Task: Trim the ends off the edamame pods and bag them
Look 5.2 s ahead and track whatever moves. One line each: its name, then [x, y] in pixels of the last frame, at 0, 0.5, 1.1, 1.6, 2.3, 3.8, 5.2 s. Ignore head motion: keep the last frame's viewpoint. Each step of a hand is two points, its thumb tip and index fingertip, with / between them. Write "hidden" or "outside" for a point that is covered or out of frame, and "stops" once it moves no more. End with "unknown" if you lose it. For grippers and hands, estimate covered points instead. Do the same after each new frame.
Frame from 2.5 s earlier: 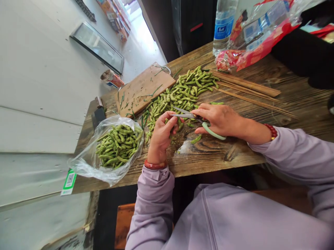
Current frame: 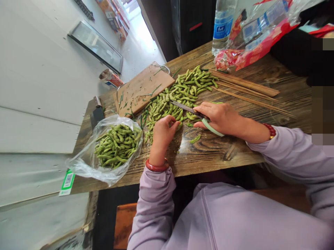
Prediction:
scissors with pale green handle: [197, 113] [198, 114] [197, 121] [197, 121] [196, 121] [200, 112] [198, 116]
left hand: [179, 123]/[177, 125] [179, 120]/[179, 121] [181, 118]/[183, 118] [181, 118]/[181, 118] [186, 120]/[185, 120] [175, 113]/[174, 120] [184, 119]/[183, 120]
right hand: [195, 124]/[194, 114] [195, 125]/[194, 114] [195, 130]/[192, 118] [195, 131]/[192, 119] [195, 129]/[194, 122] [195, 123]/[194, 111] [195, 128]/[194, 115]

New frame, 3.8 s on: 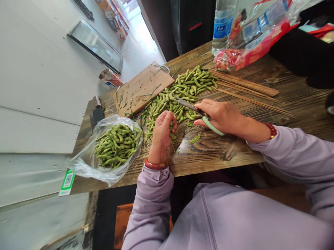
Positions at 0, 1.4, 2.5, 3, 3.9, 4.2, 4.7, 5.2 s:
scissors with pale green handle: [200, 112] [198, 116] [196, 118] [196, 115] [196, 119] [196, 116] [196, 119] [196, 121]
handful of green edamame pods: [172, 129] [173, 123] [171, 127] [172, 121] [172, 121] [166, 125] [171, 127] [168, 126]
left hand: [175, 112]/[174, 120] [184, 119]/[183, 120] [176, 112]/[173, 117] [175, 120]/[177, 119] [184, 119]/[182, 119] [171, 113]/[167, 115] [178, 115]/[174, 117] [173, 113]/[170, 115]
right hand: [195, 122]/[194, 111] [195, 128]/[194, 115] [193, 129]/[191, 117] [194, 125]/[193, 113] [194, 128]/[193, 119] [195, 127]/[193, 115] [193, 131]/[191, 117] [193, 130]/[193, 120]

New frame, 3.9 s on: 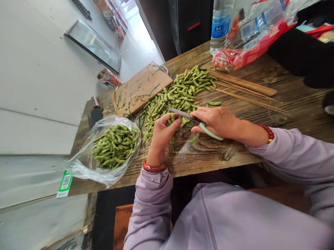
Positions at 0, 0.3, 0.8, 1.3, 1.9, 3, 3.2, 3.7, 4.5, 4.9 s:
scissors with pale green handle: [195, 119] [195, 116] [194, 119] [194, 121] [195, 115] [198, 111] [200, 110] [200, 108] [199, 110] [204, 97]
handful of green edamame pods: [171, 122] [164, 125] [169, 127] [166, 127] [168, 123] [165, 121] [172, 123] [175, 124] [156, 124] [171, 118]
left hand: [182, 120]/[180, 119] [169, 113]/[165, 116] [176, 115]/[172, 118] [171, 114]/[169, 116] [172, 124]/[172, 125] [175, 118]/[174, 120] [178, 122]/[180, 122] [180, 126]/[181, 127] [156, 110]/[155, 111] [180, 115]/[179, 115]
right hand: [192, 129]/[191, 119] [193, 127]/[191, 115] [191, 131]/[190, 117] [192, 130]/[191, 120] [193, 125]/[192, 115] [194, 121]/[192, 110] [195, 119]/[193, 108] [195, 118]/[194, 106] [195, 120]/[193, 109] [198, 109]/[196, 97]

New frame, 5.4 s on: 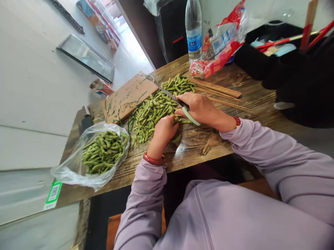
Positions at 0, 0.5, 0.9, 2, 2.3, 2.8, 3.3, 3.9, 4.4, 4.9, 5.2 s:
scissors with pale green handle: [181, 103] [180, 109] [178, 113] [177, 117] [177, 118] [177, 117] [177, 117] [177, 118] [177, 114] stops
handful of green edamame pods: [175, 121] [158, 125] [153, 122] [152, 121] [155, 121] [155, 121] [157, 121] [155, 121] [151, 123] [157, 124] [157, 124]
left hand: [177, 124]/[177, 123] [163, 115]/[162, 117] [161, 113]/[164, 112] [163, 114]/[162, 117] [167, 115]/[166, 116] [167, 116]/[166, 118] [170, 117]/[170, 117] [168, 116]/[168, 119] [155, 113]/[151, 115] [165, 115]/[160, 117] [166, 115]/[161, 118]
right hand: [177, 112]/[175, 102] [177, 118]/[175, 107] [176, 123]/[173, 113] [176, 127]/[170, 115] [175, 129]/[171, 116] [175, 127]/[172, 118] [175, 131]/[172, 117] [176, 127]/[173, 118] [174, 127]/[171, 113] stops

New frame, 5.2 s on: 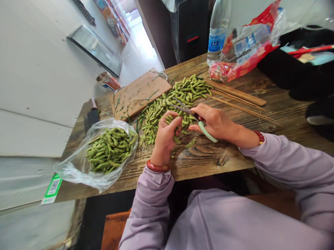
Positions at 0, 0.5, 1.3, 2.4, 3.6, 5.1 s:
scissors with pale green handle: [195, 115] [191, 120] [195, 115] [206, 96] [193, 119] [190, 128]
handful of green edamame pods: [173, 125] [164, 119] [101, 129] hidden hidden hidden
small handful of green edamame pods: hidden hidden hidden [201, 116] [177, 129] [168, 129]
left hand: [184, 117]/[177, 118] [173, 110]/[168, 115] [114, 125]/[111, 127] [201, 125]/[204, 121] [179, 125]/[180, 123] [182, 129]/[182, 129]
right hand: [189, 129]/[189, 116] [189, 131]/[188, 120] [190, 128]/[190, 117] [196, 104]/[197, 92] [190, 131]/[186, 119] [189, 137]/[184, 127]

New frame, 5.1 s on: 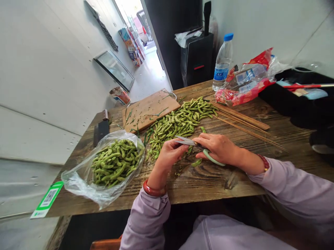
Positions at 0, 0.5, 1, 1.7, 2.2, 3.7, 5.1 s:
scissors with pale green handle: [198, 145] [202, 139] [201, 142] [199, 142] [201, 140] [200, 141] [198, 145]
left hand: [192, 146]/[191, 146] [181, 139]/[179, 136] [191, 142]/[188, 144] [188, 141]/[183, 143] [175, 135]/[174, 139] [187, 141]/[184, 141] [194, 146]/[192, 144]
right hand: [197, 154]/[192, 144] [197, 151]/[193, 135] [195, 154]/[194, 139] [197, 153]/[195, 141] [197, 149]/[195, 137] [197, 151]/[192, 138] [196, 157]/[193, 142]

